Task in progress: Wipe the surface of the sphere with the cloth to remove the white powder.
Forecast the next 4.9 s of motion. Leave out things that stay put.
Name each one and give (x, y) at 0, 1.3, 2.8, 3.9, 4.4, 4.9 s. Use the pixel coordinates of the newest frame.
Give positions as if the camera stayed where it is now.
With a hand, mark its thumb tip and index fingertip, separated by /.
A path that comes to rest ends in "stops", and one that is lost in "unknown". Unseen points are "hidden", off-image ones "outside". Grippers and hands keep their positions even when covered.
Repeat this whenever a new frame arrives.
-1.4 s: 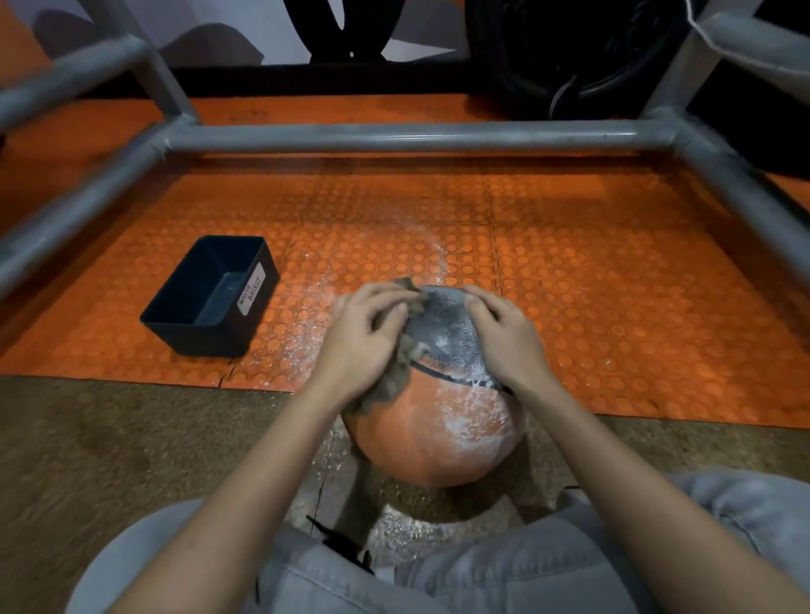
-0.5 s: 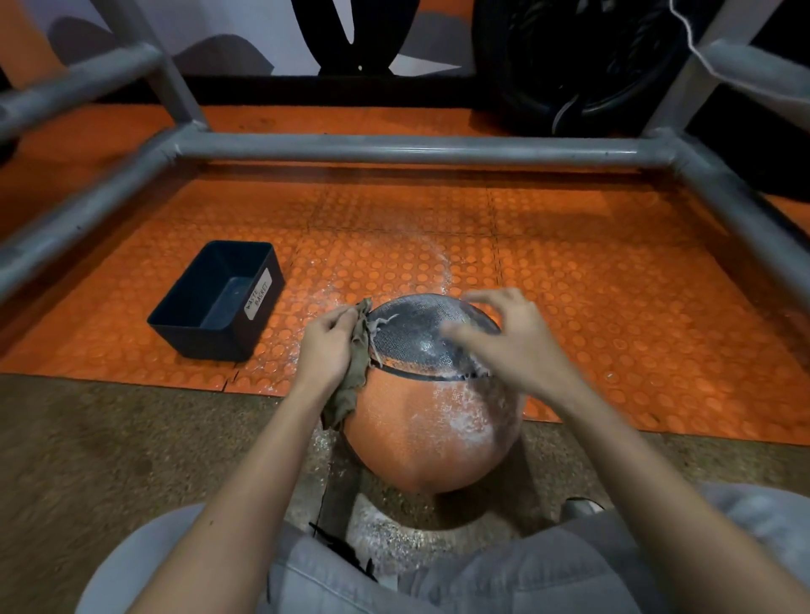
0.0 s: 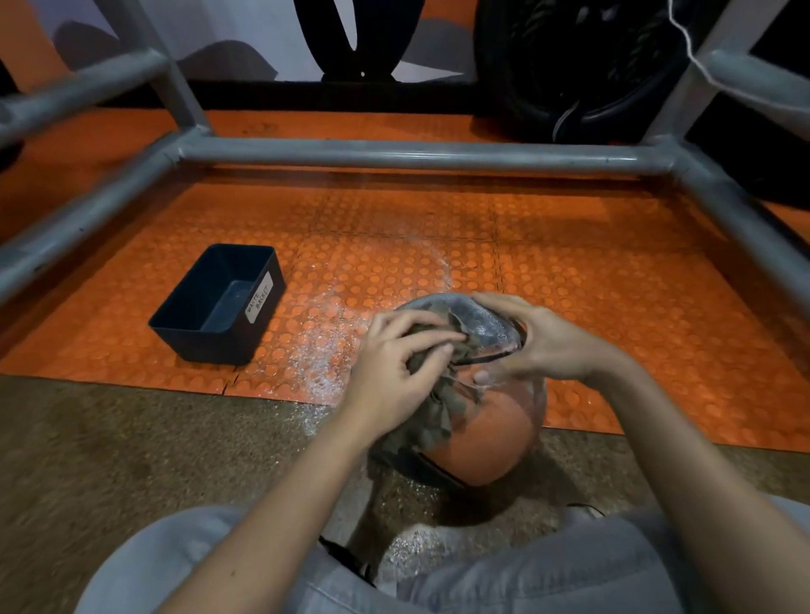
orange and gray medicine ball: (456, 390) (430, 378) (427, 361) (410, 374) stops
olive green cloth: (428, 390) (402, 371) (395, 367) (341, 364) (345, 376) (352, 373)
left hand: (451, 340)/(466, 331) (403, 310)/(418, 302) (385, 302)/(388, 289) (340, 300)/(343, 294) (344, 307)/(346, 299) (348, 303)/(353, 295)
right hand: (465, 378)/(465, 292) (418, 333)/(439, 254) (450, 334)/(466, 287) (426, 364)/(447, 306) stops

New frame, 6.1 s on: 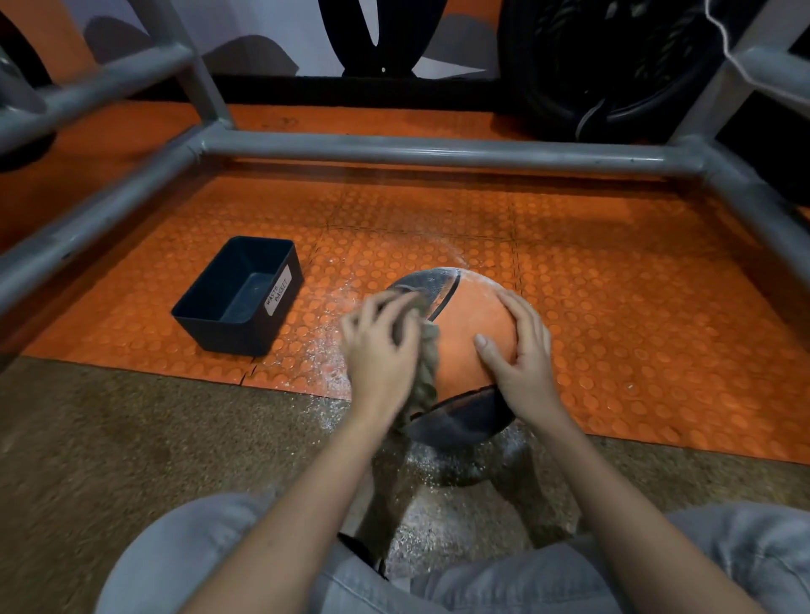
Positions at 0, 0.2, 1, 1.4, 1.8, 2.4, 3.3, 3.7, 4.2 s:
orange and gray medicine ball: (448, 358) (447, 357) (446, 354) (445, 356) (444, 358) (418, 364) stops
olive green cloth: (420, 357) (430, 355) (379, 367) (412, 354) (431, 348) (398, 352) (425, 366) (466, 354) (453, 319)
left hand: (413, 303)/(419, 288) (428, 309)/(437, 295) (355, 318)/(365, 309) (405, 293)/(412, 277) (429, 301)/(439, 285) (404, 291)/(417, 281) (399, 305)/(406, 279) (405, 300)/(413, 276) (412, 318)/(412, 287)
right hand: (477, 332)/(495, 289) (473, 332)/(491, 287) (481, 328)/(498, 283) (476, 330)/(493, 286) (474, 335)/(494, 290) (422, 372)/(448, 304) (432, 352)/(453, 329) (486, 327)/(489, 306) (454, 325)/(446, 296)

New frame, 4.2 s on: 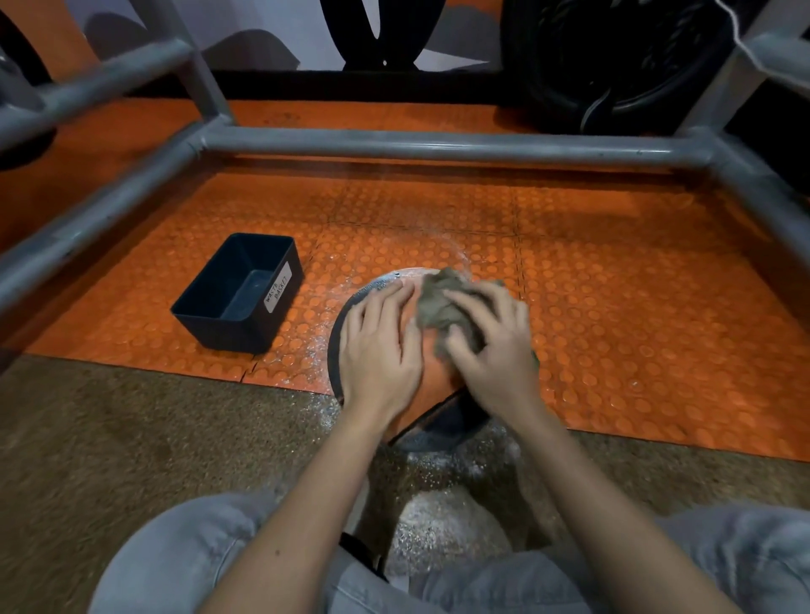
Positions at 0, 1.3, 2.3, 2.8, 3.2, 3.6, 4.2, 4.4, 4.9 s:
orange and gray medicine ball: (421, 361) (442, 391) (431, 387) (429, 388) (435, 386) (436, 384) (432, 385) stops
olive green cloth: (452, 317) (525, 358) (498, 354) (481, 360) (527, 366) (526, 357) (518, 368) (465, 368) (473, 363)
left hand: (410, 316)/(410, 284) (429, 350)/(423, 321) (414, 345)/(407, 317) (410, 346)/(405, 319) (428, 348)/(419, 317) (428, 344)/(421, 313) (423, 346)/(414, 317) (412, 343)/(406, 314) (415, 346)/(403, 314)
right hand: (452, 323)/(445, 293) (519, 323)/(512, 347) (489, 340)/(481, 354) (474, 351)/(466, 352) (527, 323)/(522, 362) (525, 311)/(515, 338) (521, 321)/(507, 344) (456, 350)/(453, 358) (469, 345)/(466, 362)

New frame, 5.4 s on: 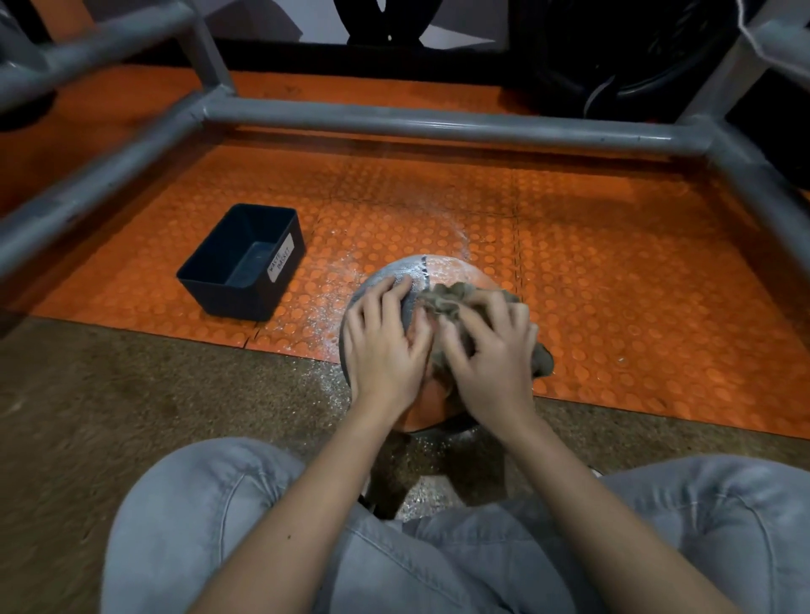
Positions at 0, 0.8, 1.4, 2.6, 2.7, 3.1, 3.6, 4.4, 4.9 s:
orange and gray medicine ball: (429, 346) (436, 348) (430, 348) (408, 343) (404, 343) (422, 343) (463, 323) (415, 326) (418, 332)
olive green cloth: (454, 324) (518, 327) (497, 332) (491, 359) (490, 358) (503, 369) (542, 309) (478, 321) (475, 317)
left hand: (423, 308)/(407, 279) (434, 317)/(423, 284) (423, 318)/(413, 286) (317, 289)/(334, 314) (316, 293)/(355, 319) (332, 271)/(374, 299) (370, 286)/(380, 306) (385, 269)/(392, 257) (402, 287)/(398, 268)
right hand: (442, 317)/(442, 309) (514, 277)/(513, 307) (494, 294)/(488, 322) (495, 307)/(480, 318) (493, 305)/(478, 313) (511, 319)/(494, 327) (547, 287)/(536, 308) (474, 312)/(468, 300) (467, 298)/(462, 287)

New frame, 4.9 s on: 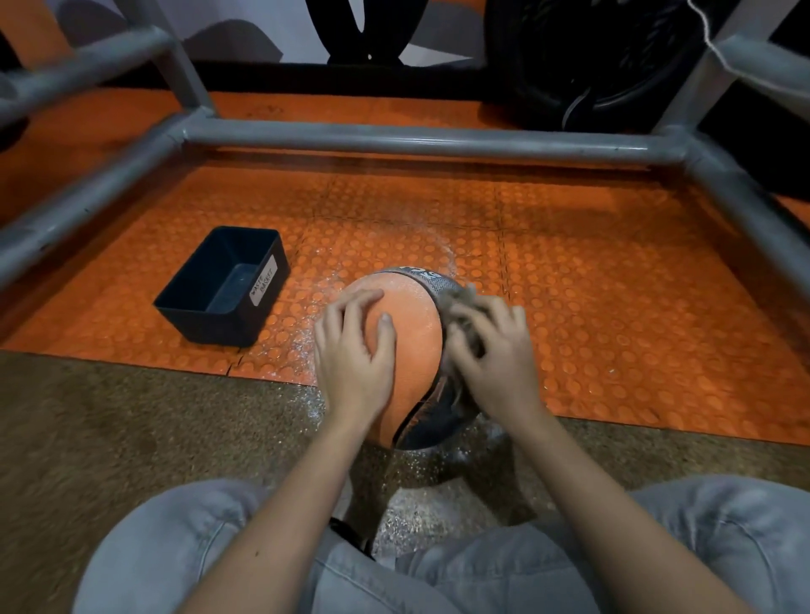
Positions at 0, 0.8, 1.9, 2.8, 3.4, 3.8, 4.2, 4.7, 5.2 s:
orange and gray medicine ball: (404, 358) (415, 353) (415, 379) (417, 377) (415, 377) (415, 376) (418, 375) (421, 376) (445, 372)
olive green cloth: (462, 339) (484, 341) (488, 349) (494, 363) (459, 353) (493, 369) (502, 369) (493, 356) (523, 361)
left hand: (385, 313)/(381, 292) (413, 359)/(390, 283) (422, 341)/(395, 300) (431, 380)/(416, 294) (442, 381)/(427, 296) (454, 384)/(423, 293) (450, 381)/(422, 288) (471, 386)/(430, 292) (468, 406)/(419, 288)
right hand: (453, 321)/(447, 308) (477, 318)/(478, 299) (483, 328)/(469, 327) (492, 321)/(479, 322) (445, 358)/(431, 340) (492, 338)/(475, 335) (504, 334)/(490, 340) (490, 322)/(474, 322) (501, 311)/(500, 317)

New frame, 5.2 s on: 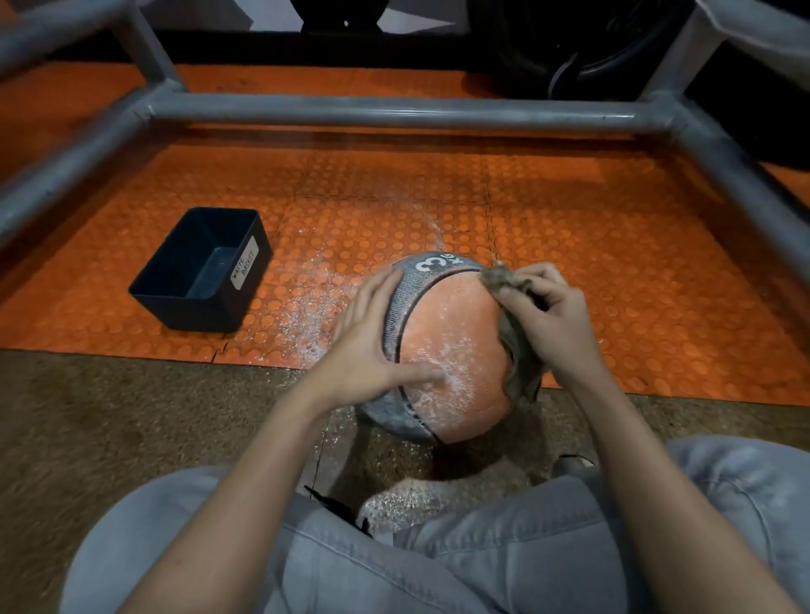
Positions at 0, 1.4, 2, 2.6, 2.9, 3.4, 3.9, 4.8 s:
olive green cloth: (515, 333) (521, 330) (498, 314) (488, 319) (533, 333) (484, 337) (489, 328) (516, 323)
left hand: (461, 380)/(406, 262) (469, 386)/(414, 266) (460, 384)/(410, 268) (454, 386)/(406, 268) (475, 384)/(415, 263) (442, 342)/(407, 259) (454, 357)/(416, 262) (466, 364)/(425, 266)
right hand: (492, 283)/(491, 289) (504, 271)/(498, 282) (440, 302)/(425, 299) (422, 323)/(411, 315) (521, 277)/(527, 305) (469, 314)/(449, 261) (487, 291)/(467, 275) (515, 282)/(492, 271)

